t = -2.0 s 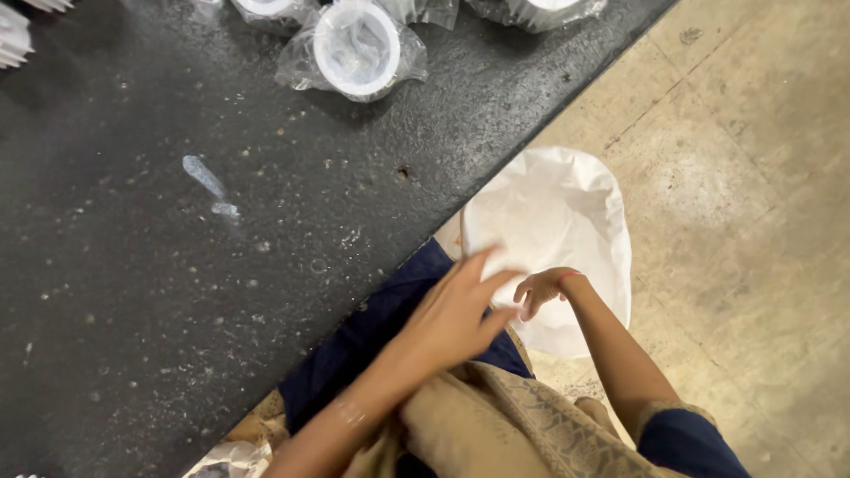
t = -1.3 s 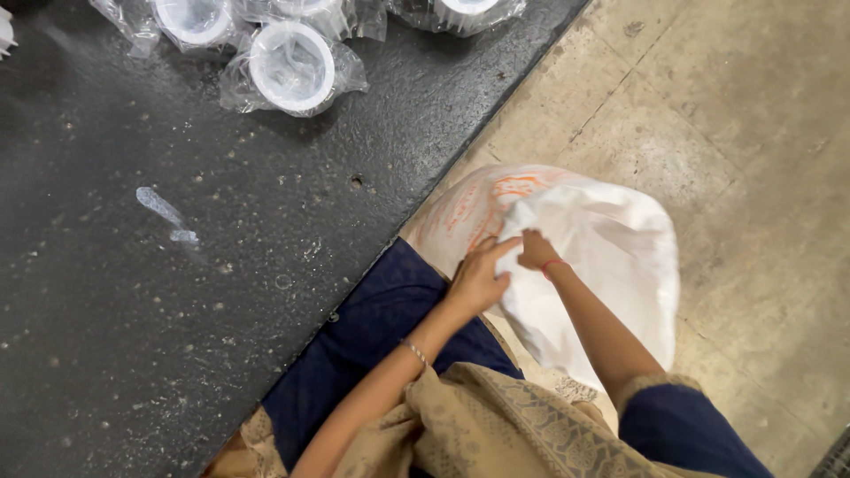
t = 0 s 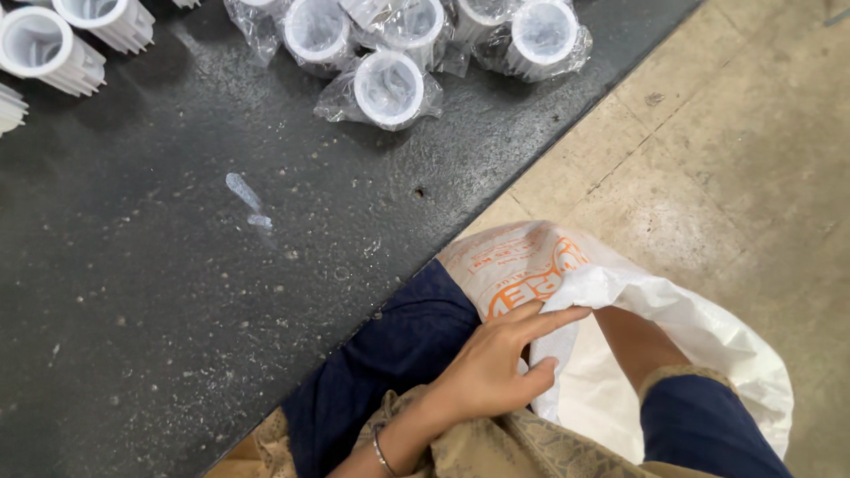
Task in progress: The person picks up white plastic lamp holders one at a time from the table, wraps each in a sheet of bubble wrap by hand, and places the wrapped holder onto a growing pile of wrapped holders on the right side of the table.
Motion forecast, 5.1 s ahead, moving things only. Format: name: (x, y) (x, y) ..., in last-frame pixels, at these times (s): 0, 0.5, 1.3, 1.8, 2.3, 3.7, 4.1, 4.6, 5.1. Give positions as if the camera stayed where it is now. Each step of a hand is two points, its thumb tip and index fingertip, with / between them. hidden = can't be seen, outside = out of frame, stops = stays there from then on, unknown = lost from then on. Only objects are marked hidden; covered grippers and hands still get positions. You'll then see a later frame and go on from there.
white woven sack with orange print: (624, 312) (587, 312) (545, 231) (541, 243) (453, 282) stops
clear plastic bag: hidden hidden (498, 222) (545, 219) (612, 232) (75, 177) (74, 182) (31, 207) outside
left hand: (550, 368)/(585, 307) (547, 377)/(585, 322) (477, 293)/(494, 266) (484, 287)/(482, 270) (372, 290)/(378, 233) outside outside/(8, 210) (33, 188)/outside (94, 187)/(32, 175)
right hand: (538, 250)/(549, 232) (527, 254)/(532, 239) (485, 221)/(496, 202) (518, 222)/(537, 209) (595, 217)/(579, 182) (120, 139)/(85, 117) (124, 181)/(41, 103) (161, 189)/(89, 108) (27, 366)/outside

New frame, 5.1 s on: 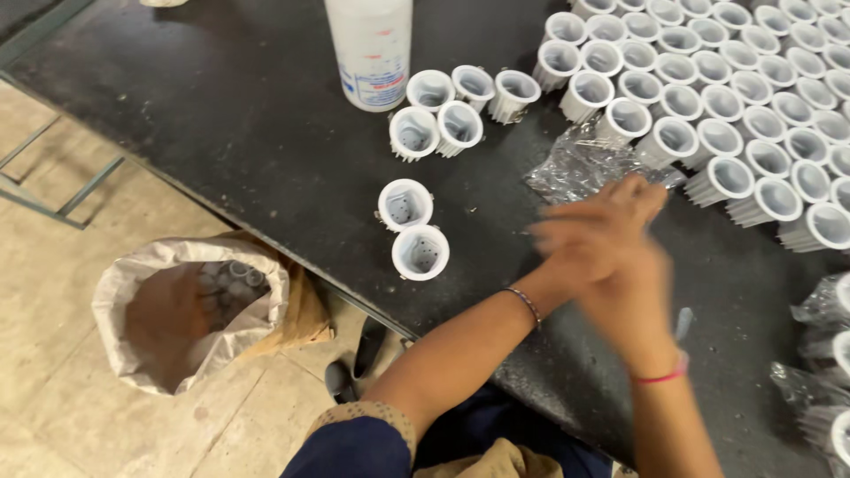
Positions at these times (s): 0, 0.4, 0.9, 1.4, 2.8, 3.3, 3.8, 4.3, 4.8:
clear plastic bag: (591, 170) (582, 166) (586, 173) (626, 218) (631, 203) (629, 213) (622, 218) (679, 212) outside
white plastic lamp holder: (420, 252) (470, 246) (646, 219) (611, 210) (605, 194) (619, 210) (612, 217) (669, 208) outside
left hand: (643, 231)/(650, 204) (630, 220)/(653, 203) (615, 222)/(660, 179) (660, 296)/(719, 254) (620, 210)/(605, 178) (645, 221)/(638, 191) (614, 180)/(619, 182) (621, 169)/(638, 164) (611, 160)/(624, 153)
right hand: (566, 258)/(560, 240) (524, 266)/(511, 247) (681, 233)/(667, 222) (630, 229)/(630, 229) (606, 243)/(713, 182) (656, 232)/(663, 213) (630, 234)/(640, 216) (682, 242)/(707, 222) outside

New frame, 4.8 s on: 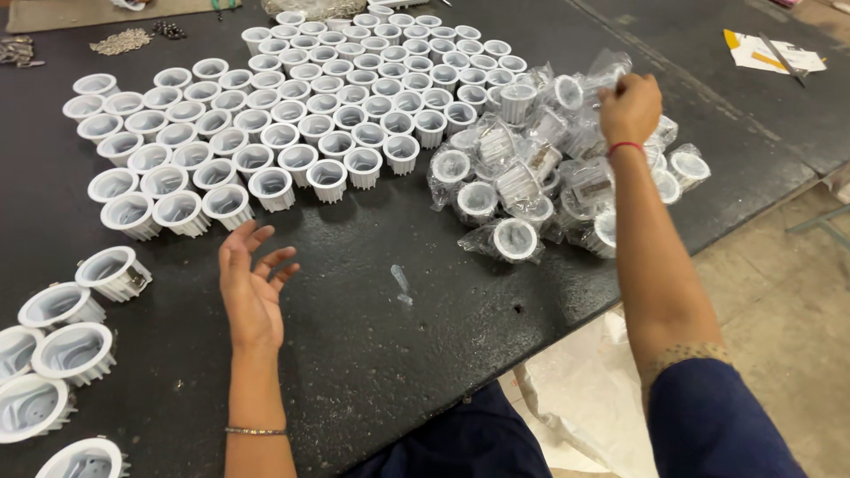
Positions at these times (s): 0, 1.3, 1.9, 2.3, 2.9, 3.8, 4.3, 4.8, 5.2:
clear plastic bag: hidden hidden (478, 292) (295, 259) (304, 248) (341, 244) (337, 251) (276, 282) (248, 273)
left hand: (232, 246)/(250, 224) (349, 259)/(348, 252) (349, 250)/(372, 246) (243, 241)/(227, 243) (281, 265)/(273, 247) (379, 293)/(375, 282) (273, 243)/(262, 248) (209, 288)/(197, 304) (312, 282)/(290, 261)
right hand: (599, 94)/(613, 91) (540, 389)/(549, 376) (537, 296)/(548, 285) (323, 229)/(326, 217) (333, 237)/(338, 220) (321, 248)/(315, 211) (310, 287)/(299, 219) (322, 317)/(293, 258) (322, 312)/(295, 253)

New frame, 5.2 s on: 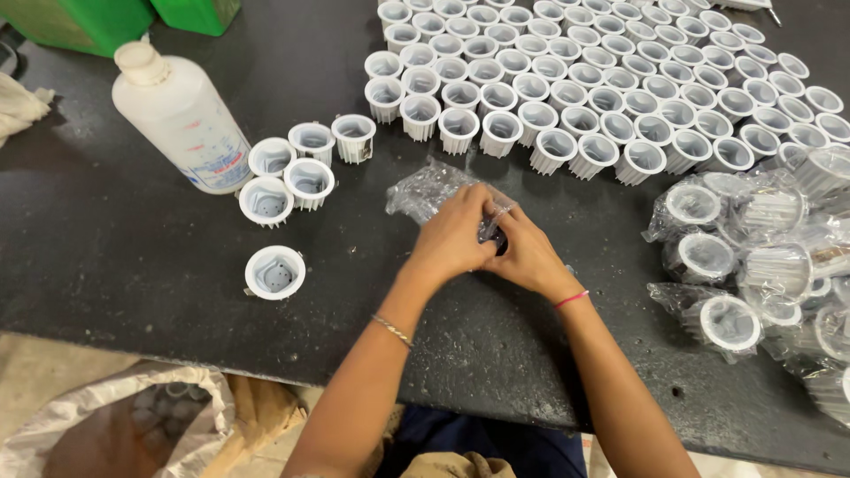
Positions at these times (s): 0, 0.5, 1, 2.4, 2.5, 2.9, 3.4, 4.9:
clear plastic bag: (438, 195) (459, 188) (421, 169) (487, 230) (487, 229) (505, 225) (482, 193) (484, 199)
white plastic lamp holder: (275, 272) (275, 272) (423, 213) (472, 218) (471, 218) (465, 207) (458, 195) (484, 199)
left hand: (484, 234)/(478, 206) (488, 207)/(490, 189) (478, 206)/(485, 179) (444, 180)/(427, 175) (451, 189)/(438, 192) (479, 192)/(465, 179) (475, 190)/(456, 157) (465, 188)/(476, 166)
right hand: (473, 263)/(482, 201) (354, 283)/(341, 269) (460, 199)/(447, 197) (489, 225)/(487, 222) (488, 223)/(486, 221) (501, 217)/(490, 208) (477, 232)/(532, 162) (492, 206)/(505, 180)

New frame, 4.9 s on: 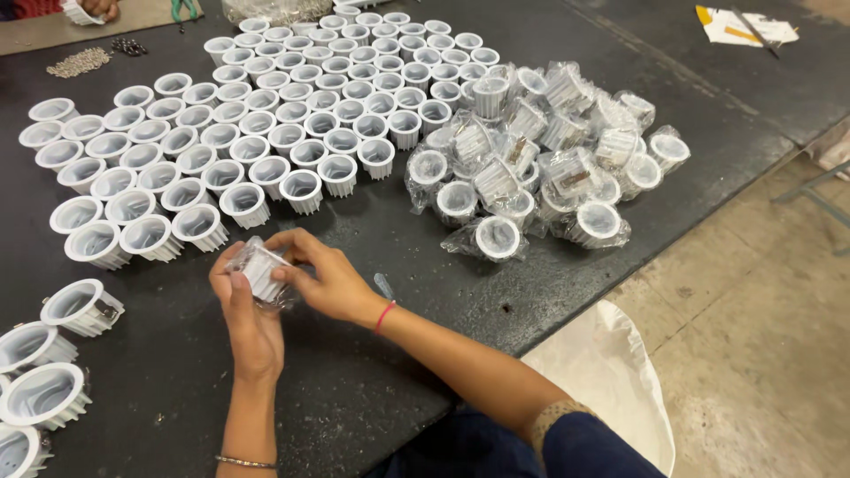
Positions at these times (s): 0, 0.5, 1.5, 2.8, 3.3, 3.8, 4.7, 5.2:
clear plastic bag: (262, 274) (426, 118) (492, 113) stops
white plastic lamp holder: (262, 274) (426, 118) (492, 112) stops
clear plastic bag: hidden hidden hidden hidden (576, 309) (291, 273) (278, 261) (265, 256)
left hand: (229, 280)/(236, 250) (233, 271)/(209, 237) (252, 272)/(226, 239) (295, 269)/(282, 259) (301, 264)/(286, 251) (275, 255)/(266, 247) (263, 270)/(254, 263) (267, 262)/(261, 256)
right hand: (272, 274)/(269, 245) (438, 131)/(439, 106) (611, 255)/(592, 259) (550, 330)/(549, 322) (569, 281)/(565, 275) (303, 230)/(289, 230) (312, 233)/(319, 219) (311, 279)/(293, 254)

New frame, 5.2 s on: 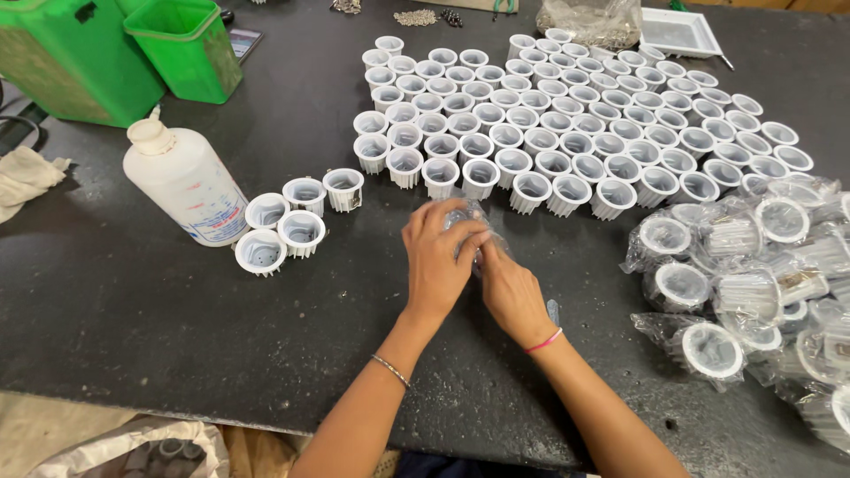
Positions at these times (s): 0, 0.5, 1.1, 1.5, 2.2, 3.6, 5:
clear plastic bag: (473, 228) (507, 240) (503, 241) (453, 238) (433, 230) (424, 226) (482, 247)
white plastic lamp holder: (301, 232) (301, 232) (301, 232) (301, 232) (301, 232) (511, 243) (456, 231)
left hand: (482, 236)/(480, 228) (543, 296)/(549, 284) (465, 230)/(454, 230) (415, 224)/(395, 223) (473, 261)/(473, 256) (465, 249)/(476, 215) (469, 237)/(460, 220)
right hand: (487, 267)/(487, 238) (490, 258)/(497, 213) (476, 268)/(513, 204) (470, 282)/(482, 224) (489, 267)/(489, 253) (531, 225)/(520, 229) (472, 255)/(467, 247)

